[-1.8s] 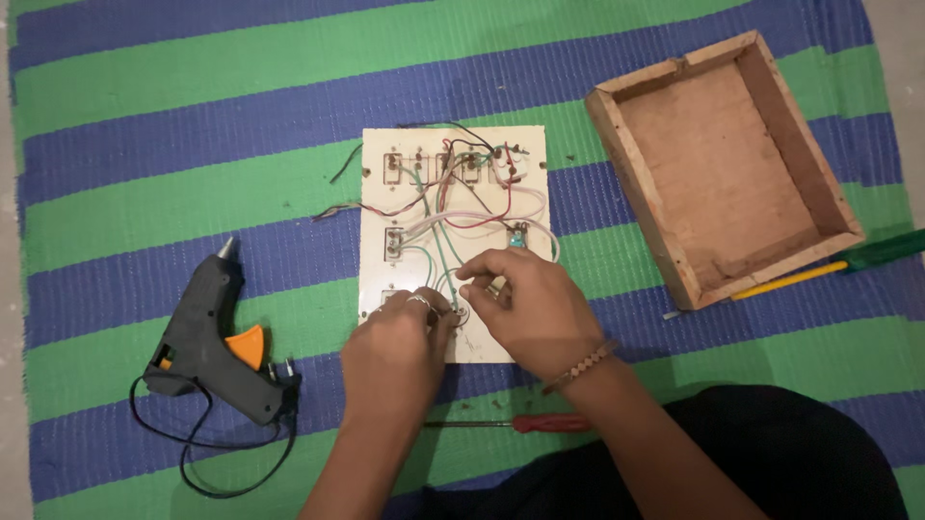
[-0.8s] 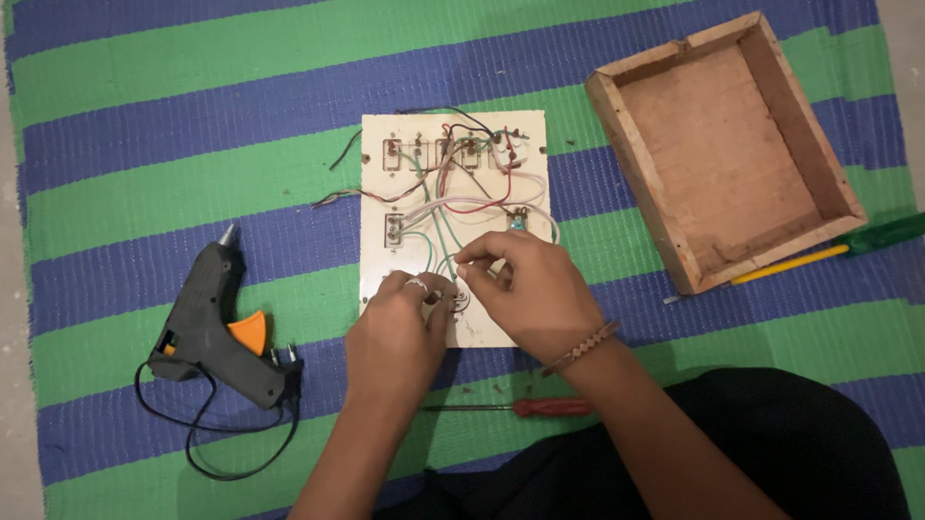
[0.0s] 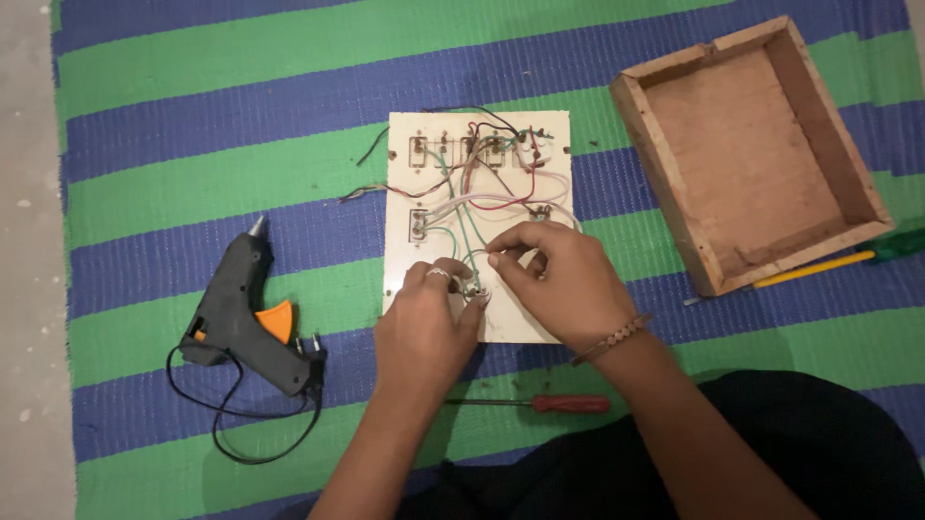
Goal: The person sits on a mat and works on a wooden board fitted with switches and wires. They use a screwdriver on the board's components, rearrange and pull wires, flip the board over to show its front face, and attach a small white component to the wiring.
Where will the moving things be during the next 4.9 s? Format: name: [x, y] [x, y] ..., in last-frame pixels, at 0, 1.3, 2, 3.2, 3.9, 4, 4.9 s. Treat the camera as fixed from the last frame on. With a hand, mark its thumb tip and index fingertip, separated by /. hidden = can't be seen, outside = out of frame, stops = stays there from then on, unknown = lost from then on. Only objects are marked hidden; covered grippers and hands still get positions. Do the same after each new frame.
left hand: [481, 299]/[461, 281] [476, 293]/[465, 289] [476, 292]/[473, 287] [489, 288]/[494, 288] [384, 275]/[393, 265] [390, 275]/[395, 274] [471, 295]/[461, 288]
right hand: [495, 262]/[494, 249] [494, 265]/[494, 251] [495, 265]/[495, 250] [518, 260]/[518, 244] [522, 224]/[520, 209] [530, 223]/[528, 206] [517, 288]/[516, 269]

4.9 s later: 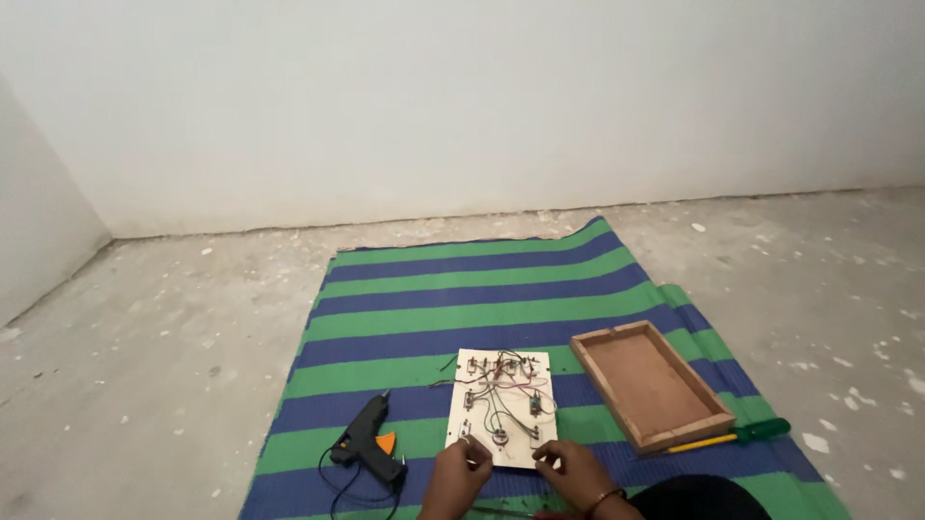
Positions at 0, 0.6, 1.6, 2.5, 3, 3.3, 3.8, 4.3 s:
left hand: [497, 455]/[491, 451] [514, 467]/[506, 460] [472, 438]/[459, 414] [493, 439]/[480, 425] stops
right hand: [527, 459]/[527, 449] [509, 466]/[510, 458] [517, 436]/[516, 432] [530, 457]/[529, 454] [530, 459]/[531, 456] stops

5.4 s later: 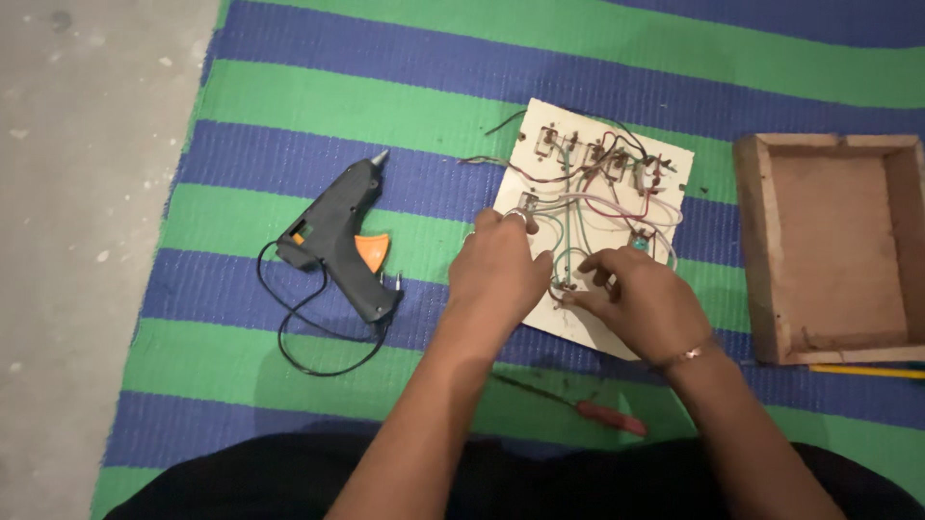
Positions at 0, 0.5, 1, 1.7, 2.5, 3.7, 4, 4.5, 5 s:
right hand: [570, 296]/[585, 276] [564, 296]/[581, 274] [564, 297]/[580, 281] [562, 294]/[582, 295] [564, 298]/[575, 292] [561, 299]/[569, 294] stops

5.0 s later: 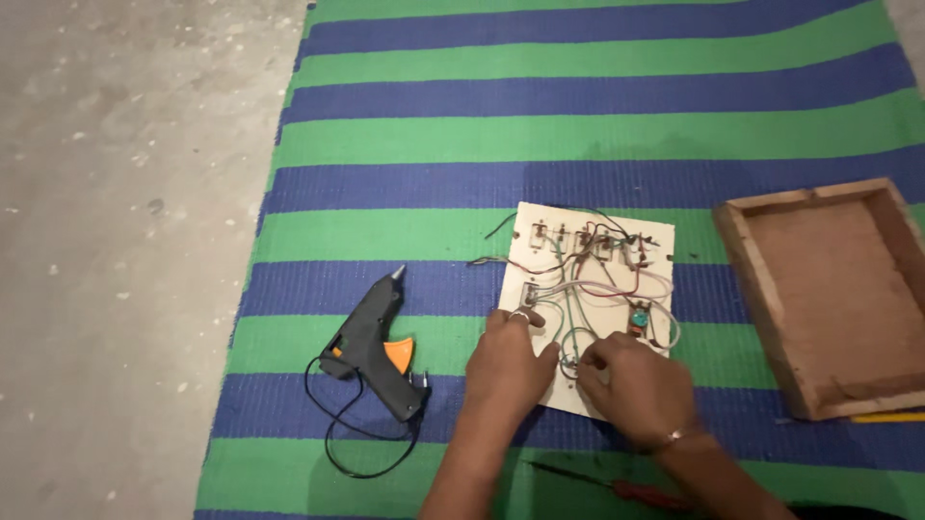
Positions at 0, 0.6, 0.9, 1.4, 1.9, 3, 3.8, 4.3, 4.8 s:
red-handled screwdriver: [611, 485] [611, 485] [606, 476] [596, 461] [667, 372] [613, 368] [612, 366] [609, 370] [594, 364]
left hand: [554, 349]/[536, 325] [510, 328]/[490, 303] [501, 340]/[466, 316] [508, 362]/[482, 339] [469, 319]/[448, 296] [506, 353]/[491, 334] stops
right hand: [581, 371]/[591, 367] [604, 373]/[620, 359] [621, 413]/[614, 397] [593, 422]/[598, 403] [671, 325]/[669, 312] [613, 311]/[611, 297] [611, 303]/[614, 288] [608, 309]/[610, 294] [580, 323]/[586, 307]

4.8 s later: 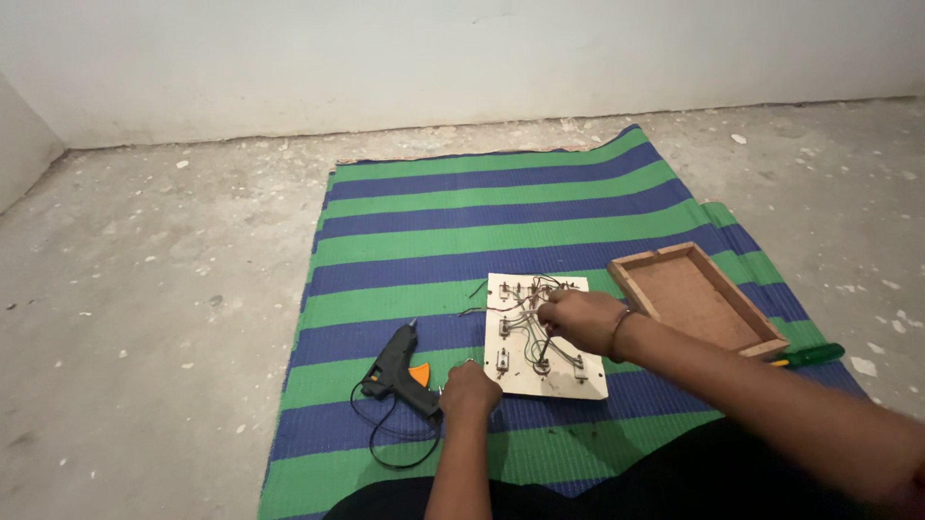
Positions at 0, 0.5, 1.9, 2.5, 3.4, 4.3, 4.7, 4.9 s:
cream switchboard with wires: [543, 334] [543, 334] [543, 334] [543, 334] [543, 334] [536, 337] [519, 320] [487, 303]
red-handled screwdriver: [551, 329] [550, 336] [569, 347] [561, 356] [598, 366] [652, 345] stops
left hand: [492, 380]/[479, 373] [498, 381]/[486, 371] [551, 375]/[546, 369] [554, 374]/[549, 370] [549, 365]/[541, 361] [522, 363]/[515, 386] [479, 326]/[466, 333] [439, 285]/[422, 287]
right hand: [541, 332]/[542, 323] [553, 327]/[558, 328] [570, 363]/[575, 337] [564, 364]/[575, 354] [585, 369]/[607, 374] [623, 342]/[619, 348] [622, 336]/[619, 347] [620, 334]/[618, 341]

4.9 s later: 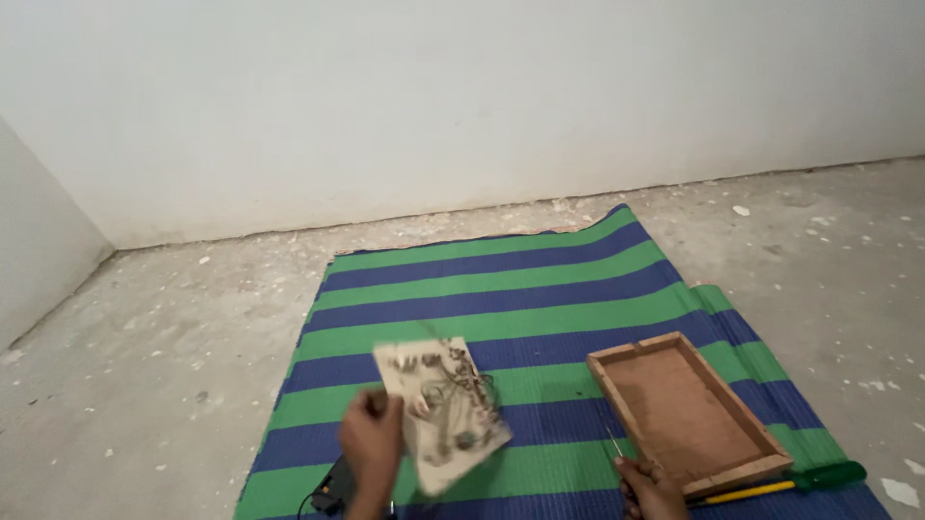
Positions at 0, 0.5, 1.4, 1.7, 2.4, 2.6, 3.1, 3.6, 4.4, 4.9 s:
cream switchboard with wires: [441, 409] [430, 398] [417, 378] [395, 381] [389, 388] [452, 422] [462, 466] [474, 466] [458, 447] [458, 447]
red-handled screwdriver: [622, 458] [620, 455] [658, 433] [627, 418] [556, 477] [556, 477] [556, 477] [556, 477] hidden hidden
left hand: [399, 387]/[385, 387] [416, 364]/[420, 352] [407, 338]/[410, 327] [373, 355]/[371, 338] [322, 373]/[319, 366] [357, 393]/[358, 389] [382, 436]/[384, 436] [407, 440]/[389, 444] [495, 466]/[493, 449] [501, 512]/[513, 494]
right hand: [602, 438]/[604, 445] [602, 442]/[602, 448] [630, 435]/[657, 429] [610, 427]/[630, 410] [596, 416]/[604, 395] [596, 406]/[603, 394] [596, 397]/[599, 387] [556, 426]/[556, 403] [545, 492]/[535, 478] [540, 479]/[536, 468]

